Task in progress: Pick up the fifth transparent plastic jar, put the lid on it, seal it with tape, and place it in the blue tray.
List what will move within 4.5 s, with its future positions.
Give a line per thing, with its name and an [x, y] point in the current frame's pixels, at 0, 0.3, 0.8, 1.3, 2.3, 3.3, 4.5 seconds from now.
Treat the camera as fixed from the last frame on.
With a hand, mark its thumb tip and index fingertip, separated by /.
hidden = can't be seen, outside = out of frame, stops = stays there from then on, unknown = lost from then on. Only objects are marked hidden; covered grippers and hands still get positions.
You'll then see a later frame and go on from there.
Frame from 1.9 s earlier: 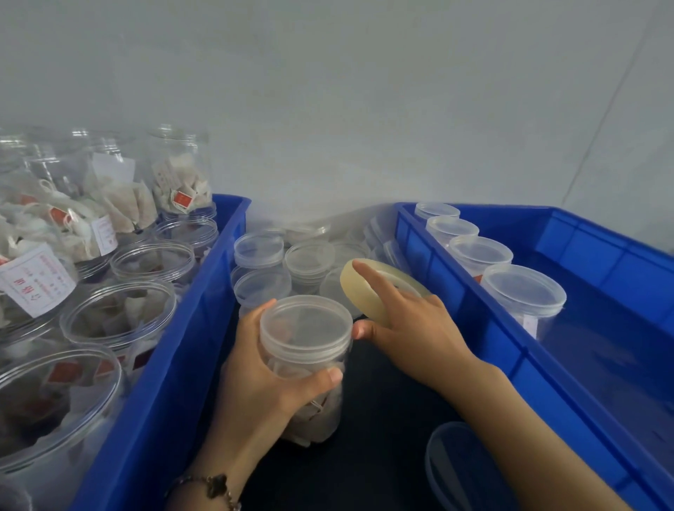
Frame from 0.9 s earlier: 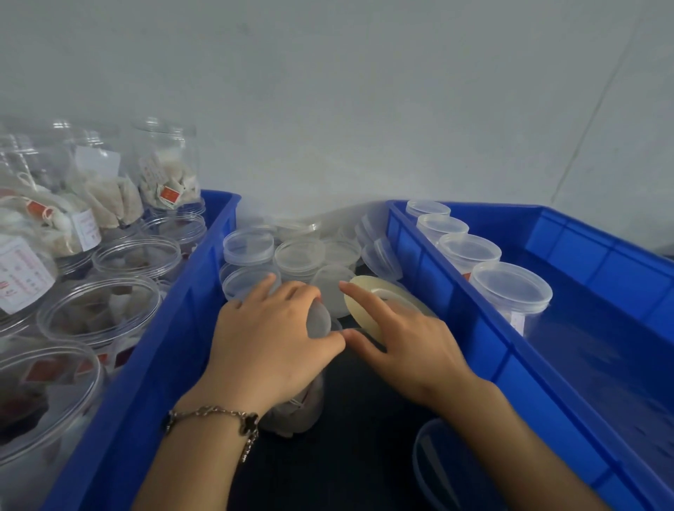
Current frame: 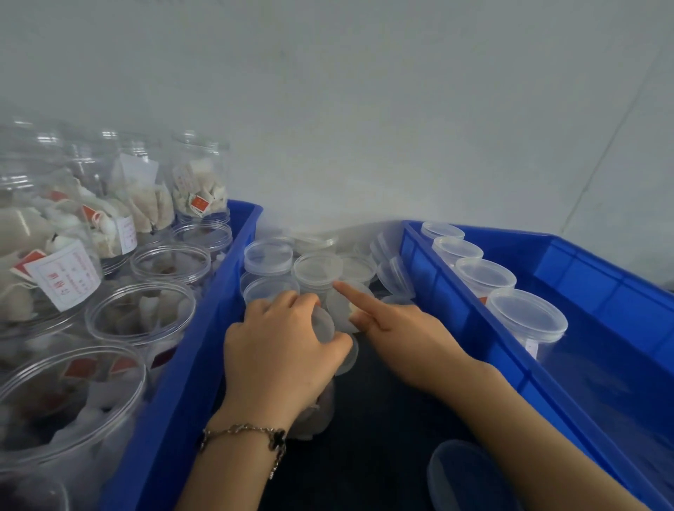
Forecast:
clear plastic jar of tea bags with lid: [314, 392] [318, 403] [320, 398] [315, 397] [294, 387] outside [592, 398]
yellowish roll of clear tape: hidden hidden [456, 363] [441, 299] [393, 349] stops
left hand: [345, 330]/[324, 293] [358, 335]/[336, 310] [356, 327]/[327, 321] [366, 348]/[344, 311] [263, 283]/[261, 277] outside [595, 399]/[567, 329]
right hand: [347, 308]/[328, 272] [366, 329]/[347, 322] [363, 338]/[358, 327] [363, 269]/[357, 266] [301, 430]/[325, 297] [647, 370]/outside [574, 432]/[584, 391]

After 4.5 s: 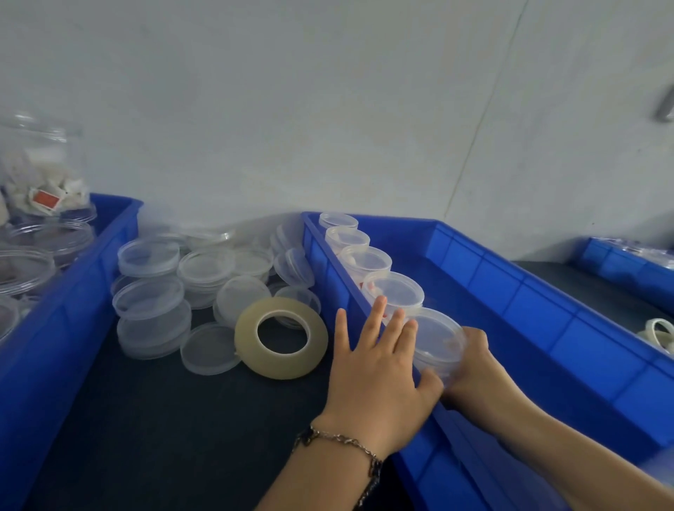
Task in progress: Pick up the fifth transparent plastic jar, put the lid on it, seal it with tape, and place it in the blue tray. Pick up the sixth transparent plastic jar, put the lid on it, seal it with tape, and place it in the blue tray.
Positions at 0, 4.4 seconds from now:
clear plastic jar of tea bags with lid: [434, 356] [452, 352]

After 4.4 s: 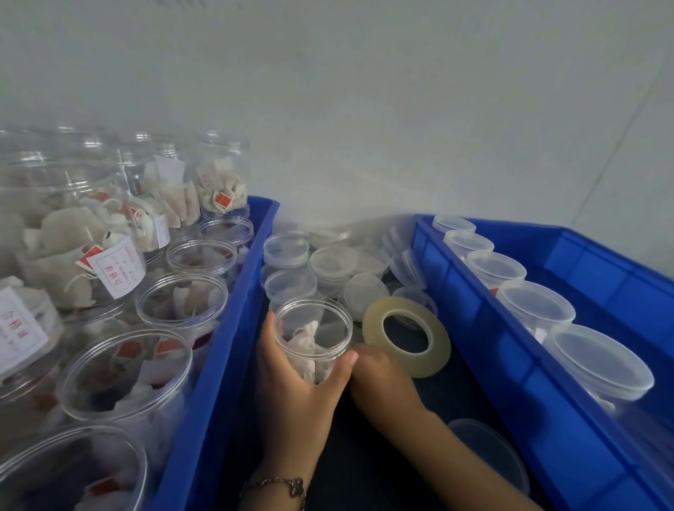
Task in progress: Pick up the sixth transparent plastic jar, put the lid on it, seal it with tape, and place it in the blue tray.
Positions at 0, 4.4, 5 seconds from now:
yellowish roll of clear tape: [406, 336] [406, 336] [431, 336]

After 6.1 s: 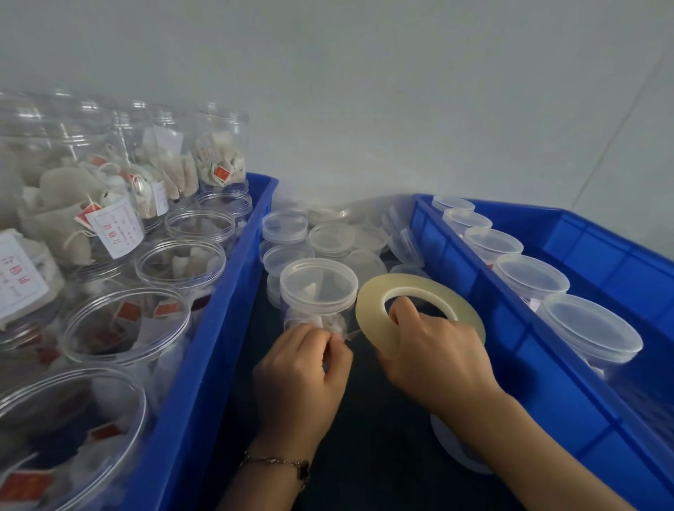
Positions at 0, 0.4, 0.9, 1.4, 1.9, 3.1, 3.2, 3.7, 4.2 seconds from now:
translucent round plastic lid: [319, 283] [319, 283] [319, 283] [319, 283] [318, 281] [320, 263] [304, 253] [308, 250] [305, 263]
yellowish roll of clear tape: [419, 316] [420, 280] [410, 274] [404, 274] [402, 275] [358, 254] [362, 252] [373, 262] [391, 246]
left hand: [333, 329]/[328, 356] [295, 311]/[295, 335] [296, 306]/[294, 328] [273, 300]/[278, 319] [321, 303]/[280, 263] [334, 313]/[335, 289] [306, 301]/[328, 288] [306, 307]/[326, 285] [319, 307]/[318, 291]
right hand: [373, 337]/[385, 311] [390, 289]/[393, 265] [388, 281]/[386, 259] [377, 282]/[370, 244] [373, 279]/[369, 241] [359, 257]/[368, 235] [376, 252]/[388, 246] [405, 252]/[400, 245] [436, 242]/[423, 232]

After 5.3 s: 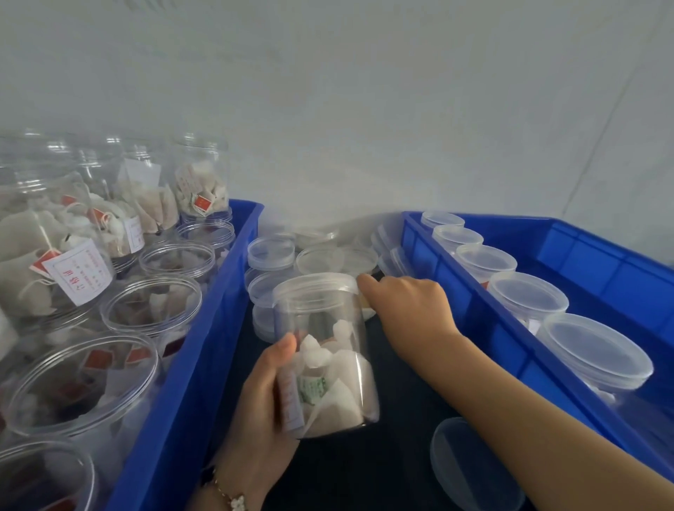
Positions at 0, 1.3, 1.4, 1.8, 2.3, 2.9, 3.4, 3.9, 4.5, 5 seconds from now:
clear plastic jar of tea bags: [325, 357] [307, 375] [300, 376] [304, 382] [301, 385] [310, 382] [302, 384] [299, 383] [311, 392] [319, 398]
translucent round plastic lid: [315, 288] [276, 322] [274, 320] [289, 319] [288, 317] [303, 322] [297, 323] [297, 323] [312, 329] [323, 332]
yellowish roll of clear tape: [365, 300] [348, 321] [334, 311] [376, 286] [373, 284] hidden hidden hidden hidden hidden
left hand: [306, 348]/[340, 333] [314, 338]/[262, 321] [310, 336]/[261, 319] [328, 362]/[275, 312] [322, 361]/[282, 317] [342, 366]/[298, 318] [338, 367]/[276, 316] [339, 367]/[273, 316] [346, 388]/[300, 315] [353, 388]/[308, 313]
right hand: [390, 305]/[366, 280] [325, 331]/[318, 309] [311, 316]/[315, 307] [357, 297]/[359, 273] [356, 301]/[349, 268] [337, 307]/[313, 295] [334, 299]/[332, 319] [333, 296]/[337, 312] [329, 331]/[321, 340] [344, 298]/[343, 316]

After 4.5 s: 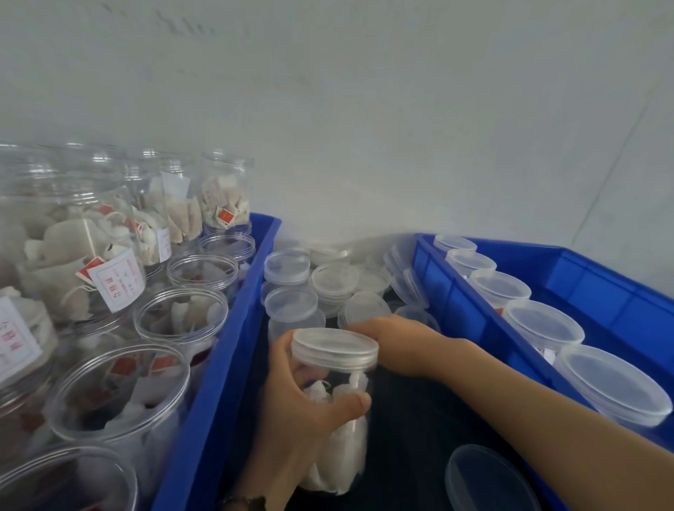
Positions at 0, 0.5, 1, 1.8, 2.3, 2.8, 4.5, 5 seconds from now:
clear plastic jar of tea bags: [333, 411] [340, 417] [333, 404] [303, 380] [303, 380] [294, 386] outside outside
translucent round plastic lid: [335, 347] [345, 351] [338, 348] [305, 343] [305, 342] [296, 344] outside outside
yellowish roll of clear tape: hidden hidden [367, 316] [400, 352] [418, 362] [412, 365] [464, 390] [464, 390]
left hand: [370, 408]/[323, 333] [377, 408]/[331, 331] [378, 415]/[321, 329] [356, 392]/[277, 341] [358, 391]/[278, 338] [349, 391]/[264, 333] outside outside/[621, 362]
right hand: [347, 349]/[340, 358] [363, 317]/[360, 335] [353, 319]/[356, 273] [360, 365]/[365, 328] [372, 351]/[386, 321] [349, 362]/[374, 344] outside outside

